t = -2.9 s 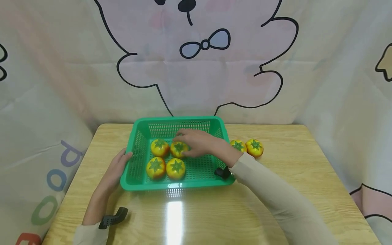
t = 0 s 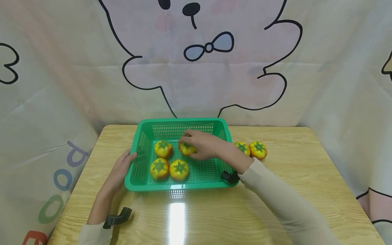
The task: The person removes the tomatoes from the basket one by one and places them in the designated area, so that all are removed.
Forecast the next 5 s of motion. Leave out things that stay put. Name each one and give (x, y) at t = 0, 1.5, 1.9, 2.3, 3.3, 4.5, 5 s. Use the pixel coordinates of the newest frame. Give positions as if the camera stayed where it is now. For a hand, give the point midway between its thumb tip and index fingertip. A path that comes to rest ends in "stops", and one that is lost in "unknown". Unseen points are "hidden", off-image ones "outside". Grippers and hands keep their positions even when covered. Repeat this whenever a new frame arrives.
yellow-red tomato: (188, 147) (200, 143) (207, 142) (210, 141) (223, 139) (246, 138) (258, 141)
right hand: (187, 151) (199, 148) (205, 147) (209, 145) (223, 143) (246, 139) (259, 142)

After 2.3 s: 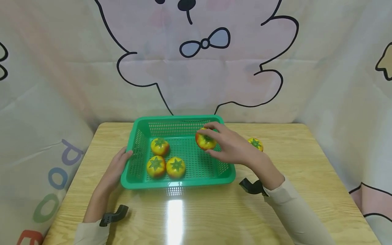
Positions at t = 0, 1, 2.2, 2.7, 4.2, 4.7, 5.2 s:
yellow-red tomato: (206, 139) (219, 137) (243, 135) (255, 138) (274, 145) (273, 148) (272, 148)
right hand: (205, 143) (219, 140) (242, 137) (255, 140) (275, 146) (274, 148) (272, 148)

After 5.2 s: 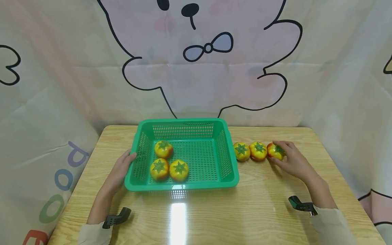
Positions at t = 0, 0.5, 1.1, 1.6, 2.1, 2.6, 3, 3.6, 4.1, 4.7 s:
right hand: (276, 151) (275, 152) (275, 150) (275, 150) (272, 148) (263, 146) (254, 145) (239, 145) (233, 143) (222, 145)

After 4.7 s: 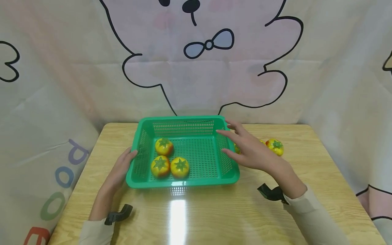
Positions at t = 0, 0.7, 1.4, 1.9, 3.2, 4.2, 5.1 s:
right hand: (223, 142) (211, 147) (195, 150) (182, 159) (175, 172) (177, 169) (177, 166)

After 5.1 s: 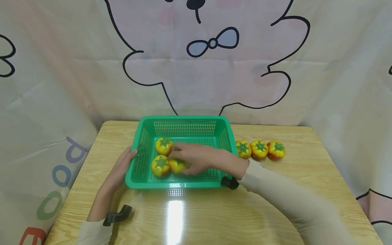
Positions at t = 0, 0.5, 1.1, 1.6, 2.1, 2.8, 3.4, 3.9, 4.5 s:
yellow-red tomato: (178, 164) (180, 162) (190, 158) (208, 159) (228, 162) (246, 159) (254, 161) (252, 165) (250, 167)
right hand: (178, 168) (179, 165) (189, 163) (206, 164) (227, 166) (246, 161) (255, 162) (252, 166) (249, 168)

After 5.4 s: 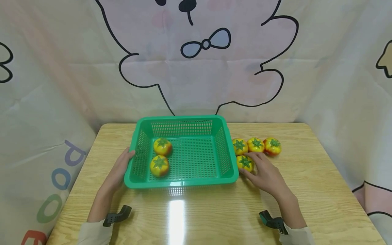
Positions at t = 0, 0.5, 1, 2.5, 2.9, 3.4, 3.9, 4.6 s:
right hand: (246, 163) (245, 161) (247, 156) (218, 142) (206, 141) (189, 142) (175, 143) (165, 143)

